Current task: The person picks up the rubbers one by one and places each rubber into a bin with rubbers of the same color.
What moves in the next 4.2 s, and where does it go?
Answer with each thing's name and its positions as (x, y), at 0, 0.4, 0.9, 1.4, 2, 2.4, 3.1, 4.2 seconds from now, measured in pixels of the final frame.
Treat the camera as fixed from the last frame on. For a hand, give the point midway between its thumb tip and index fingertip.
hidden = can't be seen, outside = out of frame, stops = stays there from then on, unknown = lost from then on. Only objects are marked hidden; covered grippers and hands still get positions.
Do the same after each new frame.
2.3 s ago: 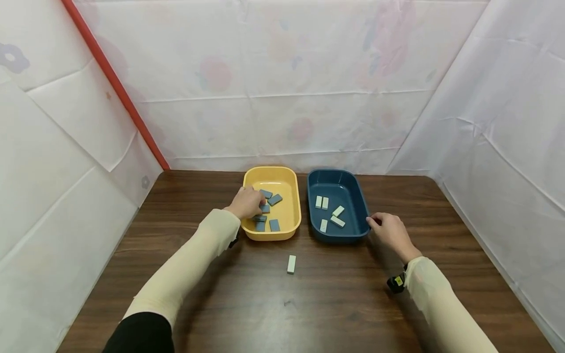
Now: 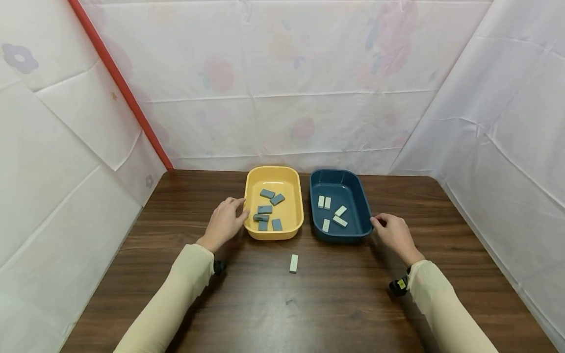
white rubber: (294, 263) (294, 263) (294, 263) (294, 263) (294, 263) (293, 263) (301, 249) (344, 212)
right hand: (366, 220) (367, 220) (345, 219) (311, 234) (288, 262) (284, 267) (291, 252) (335, 215)

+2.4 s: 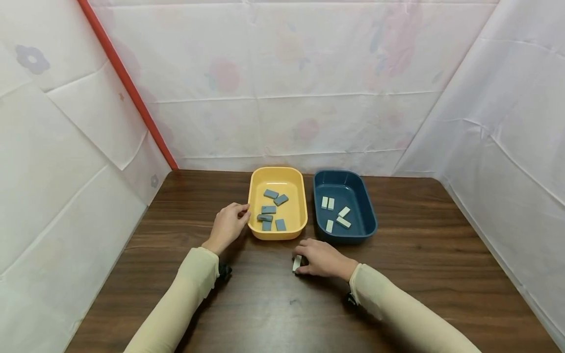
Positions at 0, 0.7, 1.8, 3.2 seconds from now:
white rubber: (297, 263) (305, 250) (348, 213) hidden
right hand: (287, 267) (295, 253) (338, 216) unknown

